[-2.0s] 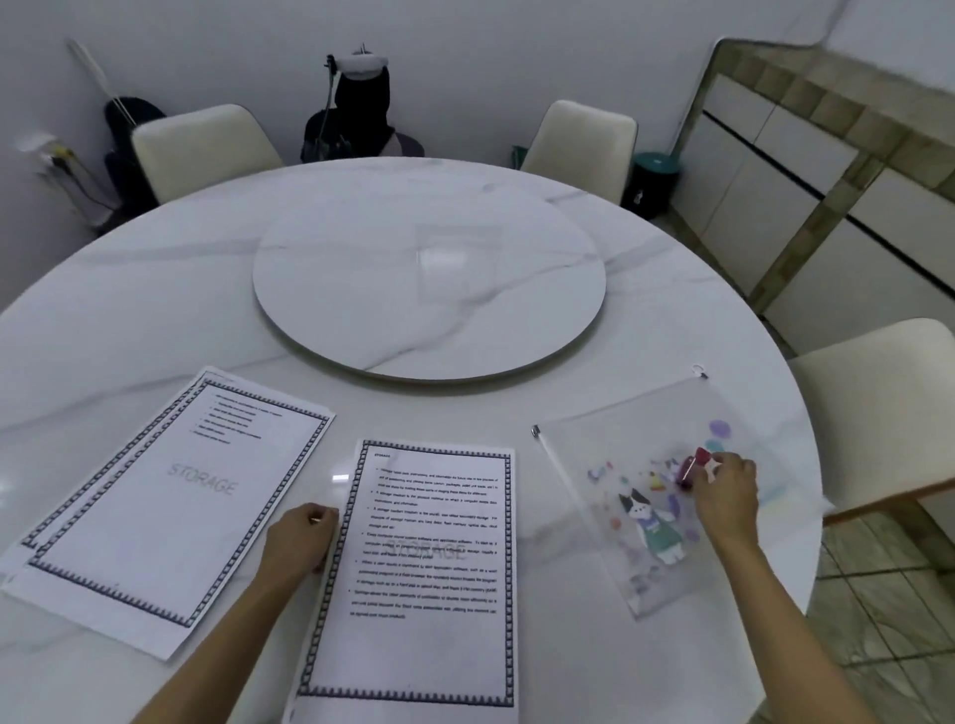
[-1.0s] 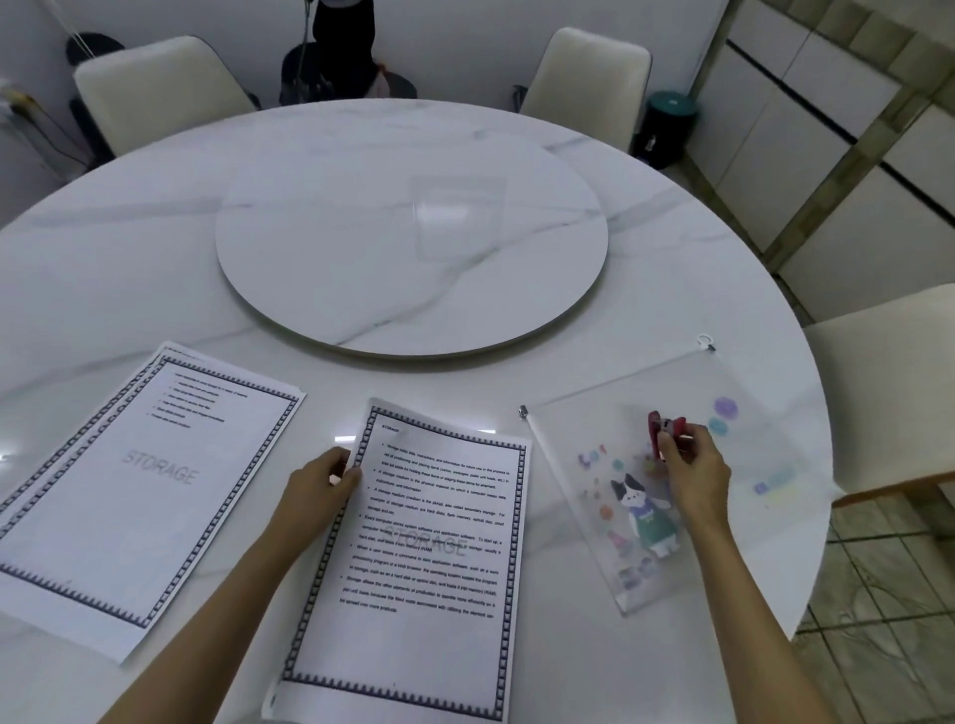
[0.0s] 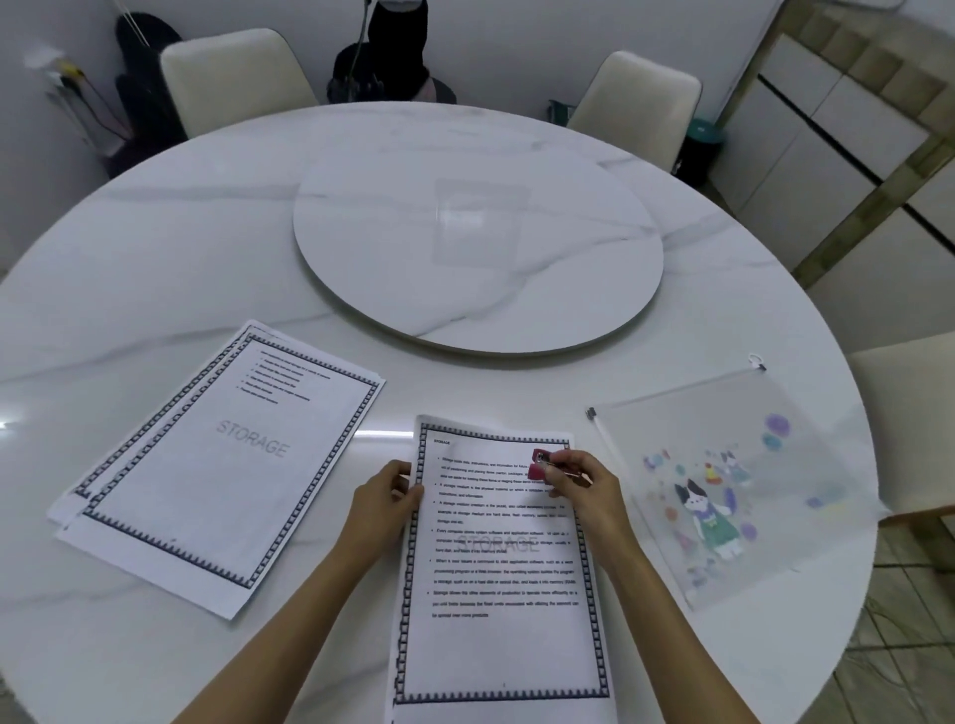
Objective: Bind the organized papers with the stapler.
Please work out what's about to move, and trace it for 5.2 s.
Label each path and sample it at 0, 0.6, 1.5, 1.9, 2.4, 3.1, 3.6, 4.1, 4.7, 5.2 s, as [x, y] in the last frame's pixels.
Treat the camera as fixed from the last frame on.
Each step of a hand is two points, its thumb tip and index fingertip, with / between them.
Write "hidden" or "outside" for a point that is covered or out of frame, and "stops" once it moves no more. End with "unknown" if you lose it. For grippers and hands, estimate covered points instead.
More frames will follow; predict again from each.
small red stapler: [545, 464] [512, 475] [490, 425] [469, 406] [449, 409] stops
paper stack with dense text: [500, 560] [499, 561] [496, 557] [496, 554] [493, 551] [493, 551] [488, 544] [486, 542] [487, 554] [490, 563]
left hand: [421, 481]/[420, 473] [421, 479]/[419, 467] [423, 435]/[421, 444] [422, 418]/[422, 420] [431, 417]/[433, 418] [426, 421]/[423, 424] [427, 417]/[427, 417] [436, 414]/[432, 408] [444, 431]/[433, 413] [437, 438]/[425, 425]
right hand: [545, 471]/[550, 463] [502, 488]/[504, 454] [477, 429]/[475, 415] [462, 420]/[456, 401] [446, 422]/[436, 406] [440, 422]/[433, 411] [445, 423]/[435, 409] [440, 421]/[432, 409] [440, 427]/[436, 412] [436, 437]/[435, 418]

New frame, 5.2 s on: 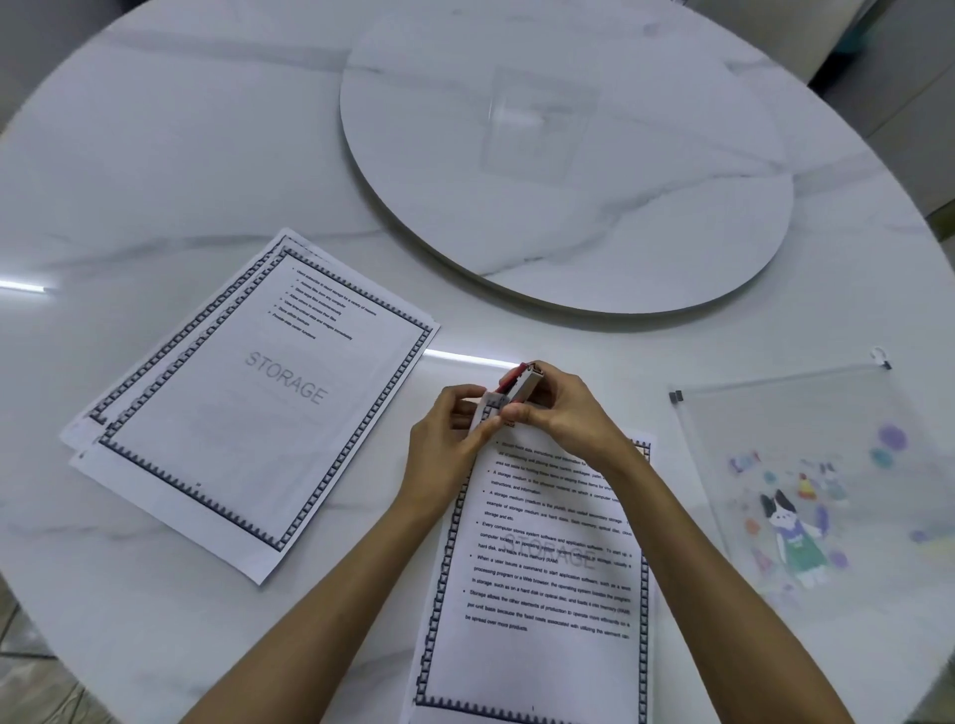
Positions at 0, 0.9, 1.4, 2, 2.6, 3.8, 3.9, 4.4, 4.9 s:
small red stapler: [519, 384] [527, 378] [522, 389] [519, 398] [519, 397] [553, 359] [561, 371] [594, 448] [568, 487]
left hand: [500, 412]/[486, 392] [475, 445]/[476, 441] [476, 446]/[477, 442] [472, 446]/[473, 443] [469, 438]/[470, 436] [466, 429]/[464, 425] [466, 427]/[462, 417] [435, 467]/[442, 441] [387, 487]/[398, 462]
right hand: [498, 410]/[499, 388] [508, 412]/[507, 381] [504, 422]/[504, 393] [499, 426]/[506, 397] [501, 420]/[500, 397] [529, 382]/[537, 355] [535, 391]/[544, 365] [558, 460]/[572, 436] [525, 497]/[536, 467]

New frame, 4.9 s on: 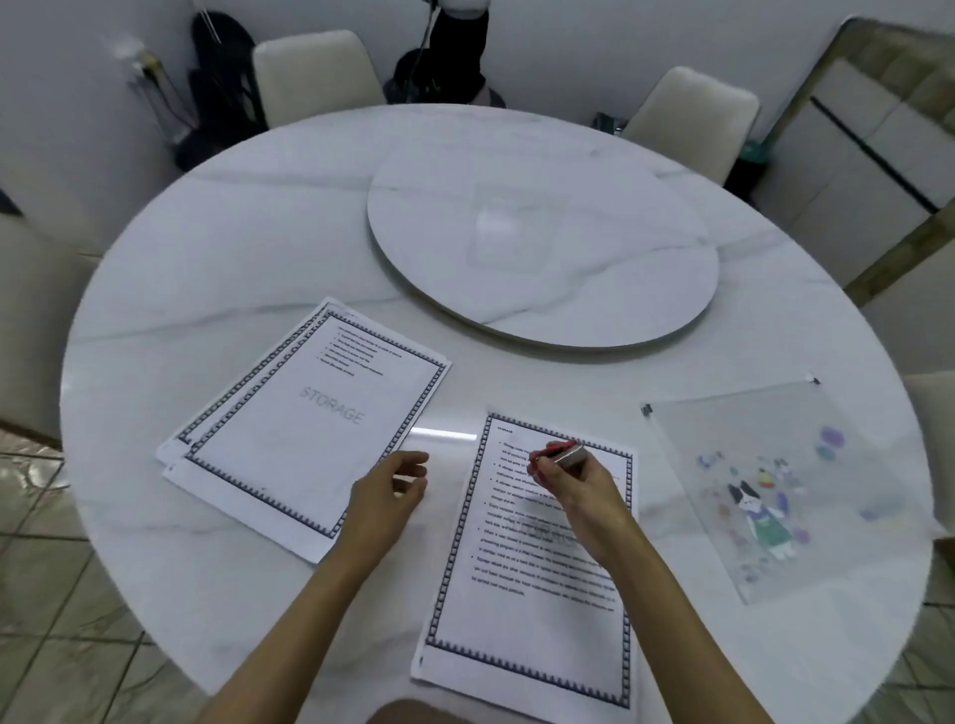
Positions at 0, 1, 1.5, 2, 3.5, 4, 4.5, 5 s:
small red stapler: [563, 457] [405, 424] [402, 426] [407, 431] hidden hidden [411, 438] [427, 442]
paper stack with short bullet list: [319, 421] [323, 421] [313, 418] [312, 429] [300, 307] [317, 360] [300, 431] [280, 445]
left hand: [420, 476]/[429, 455] [244, 362]/[251, 346] [263, 364]/[239, 364] [266, 363]/[250, 369] [214, 298]/[205, 301] [231, 340]/[229, 339] [245, 324]/[234, 344] [239, 340]/[224, 363]
right hand: [530, 458]/[537, 452] [372, 417]/[392, 419] [375, 416]/[383, 420] [378, 425]/[392, 429] [357, 323]/[348, 333] [388, 384]/[377, 406] [361, 438]/[354, 452] [422, 462]/[451, 442]

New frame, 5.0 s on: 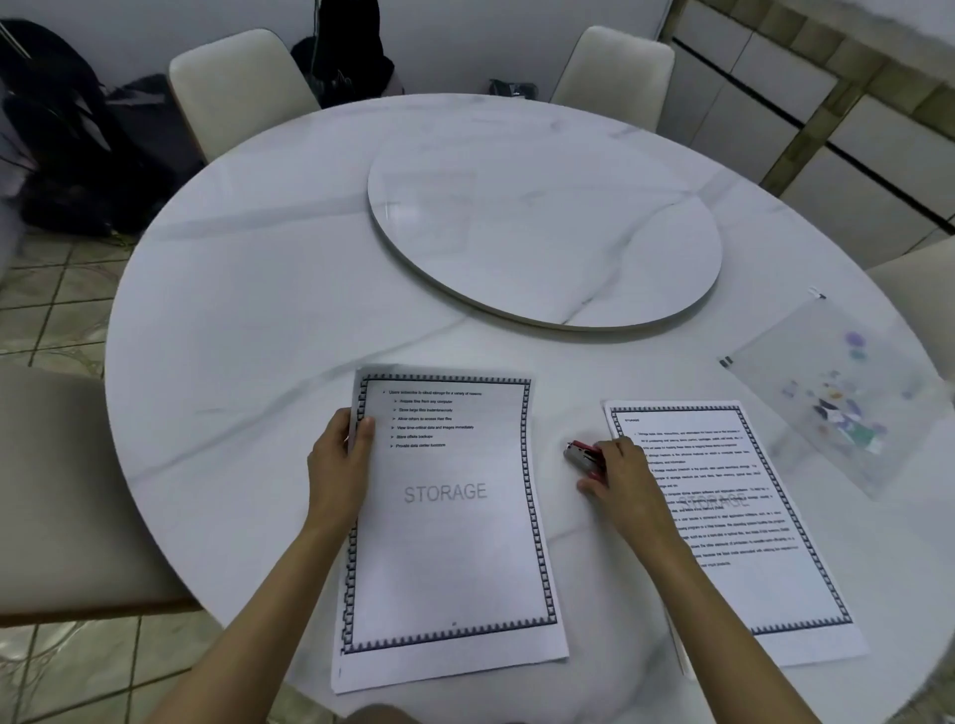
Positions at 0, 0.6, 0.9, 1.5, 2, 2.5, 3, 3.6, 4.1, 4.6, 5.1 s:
small red stapler: [585, 457] [586, 390] [482, 351] [425, 373] [422, 367] [419, 369] [428, 380] [429, 381] [443, 375] [465, 368] [562, 408]
paper stack with short bullet list: [446, 512] [448, 513] [447, 516] [442, 521] [441, 519] [437, 518] [438, 522] [445, 527] [452, 528] [460, 533] [456, 549]
left hand: [369, 417]/[362, 447] [379, 418]/[377, 446] [388, 423]/[397, 438] [389, 438]/[400, 432] [390, 433]/[400, 426] [389, 437]/[395, 426] [384, 432]/[392, 418] [389, 434]/[395, 424] [400, 428]/[404, 423] [412, 422]/[418, 428] [387, 450]/[390, 449]
right hand: [579, 478]/[594, 448] [573, 412]/[577, 392] [459, 388]/[477, 335] [410, 406]/[418, 358] [406, 401]/[408, 360] [403, 405]/[404, 366] [412, 418]/[409, 372] [408, 410]/[406, 376] [421, 399]/[423, 369] [443, 392]/[449, 358] [538, 425]/[551, 401]

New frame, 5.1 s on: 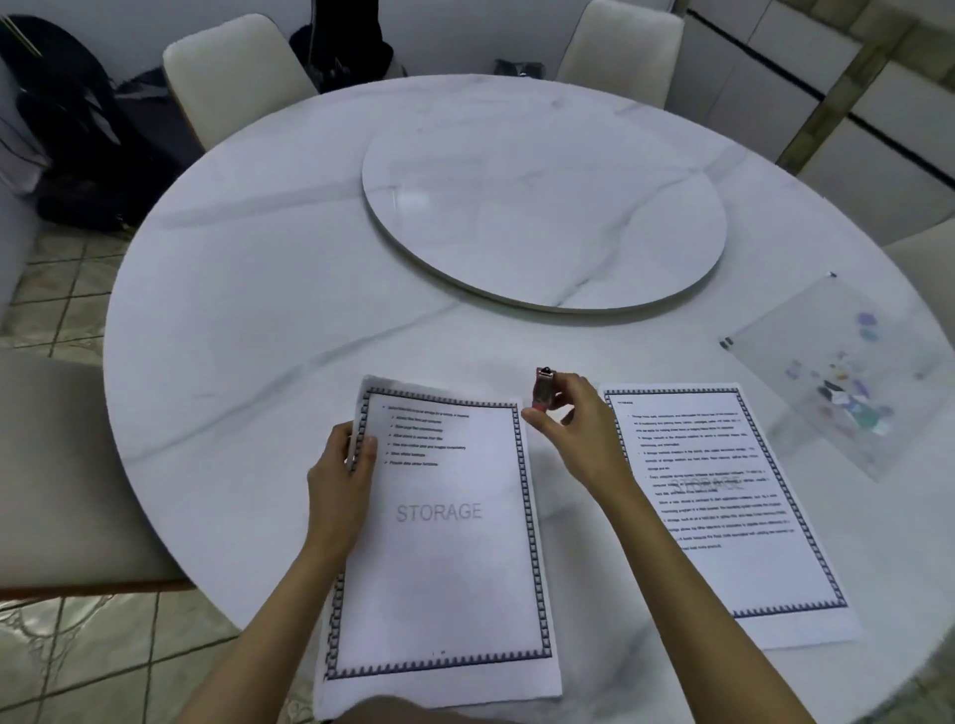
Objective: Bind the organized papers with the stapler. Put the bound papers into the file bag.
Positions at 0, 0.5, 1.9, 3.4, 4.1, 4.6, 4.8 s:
small red stapler: [545, 390] [558, 422] [549, 423] stops
paper stack with short bullet list: [440, 530] [441, 536] [723, 497] [711, 508] stops
translucent file bag with cat print: [843, 372] [843, 372] [843, 372] [873, 337] [827, 231] [599, 352] [553, 392]
left hand: [371, 433]/[375, 432] [366, 448]/[368, 441] [649, 464]/[629, 441] [638, 474]/[633, 468] [624, 307]/[633, 267] [525, 292]/[523, 230] [509, 319]/[514, 266]
right hand: [522, 407]/[535, 383] [554, 430]/[568, 417] [785, 429]/[775, 436] [895, 350]/[886, 345] outside [857, 361]/[811, 362] [800, 400]/[744, 384]

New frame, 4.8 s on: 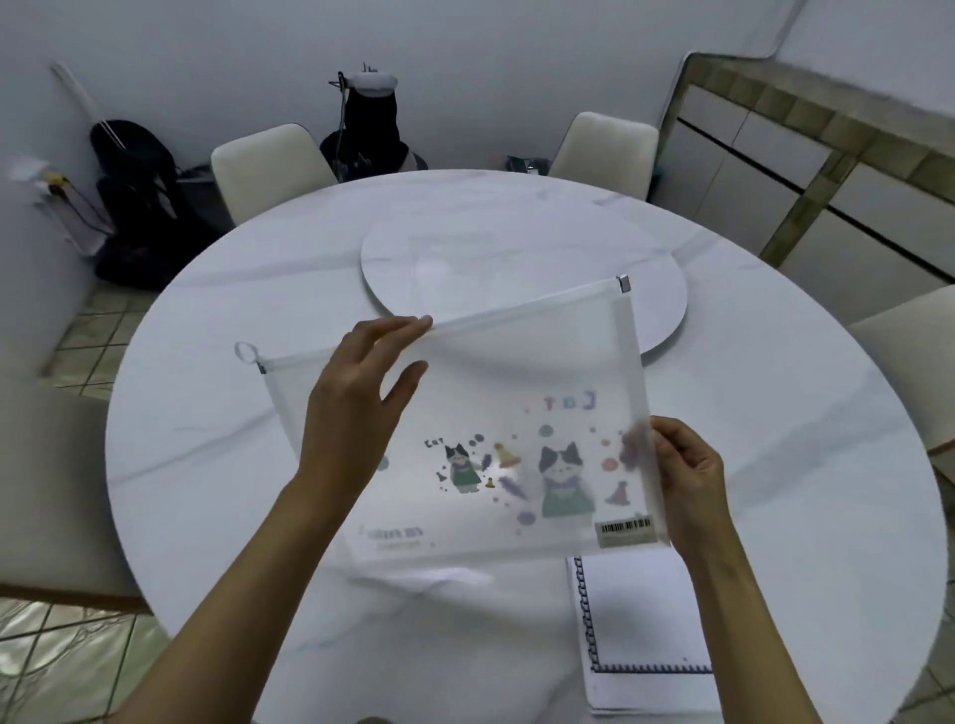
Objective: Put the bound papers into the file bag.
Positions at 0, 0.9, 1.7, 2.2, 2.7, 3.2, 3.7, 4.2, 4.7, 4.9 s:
paper stack with short bullet list: [642, 590] [642, 590] [642, 590] [655, 554] [656, 547] [709, 504] [814, 399] [752, 439] [669, 474] [667, 486]
translucent file bag with cat print: [477, 433] [370, 373] [385, 445] [361, 438] [359, 453] [426, 465] [491, 484] [500, 491] stops
left hand: [418, 362]/[422, 320] [350, 338]/[348, 324] [385, 411]/[393, 369] [366, 385]/[362, 385] [384, 431]/[381, 424] [457, 422]/[457, 412] [543, 414]/[530, 401] [555, 419]/[545, 404] [578, 430]/[563, 412] [572, 431]/[560, 414]
right hand: [648, 438]/[627, 428] [679, 556]/[757, 562] [675, 559]/[749, 575] [672, 555]/[730, 566] [710, 538]/[711, 528] [784, 516]/[781, 512] [878, 452]/[897, 448] [817, 473]/[819, 465] [734, 494]/[736, 486] [729, 500]/[732, 486]

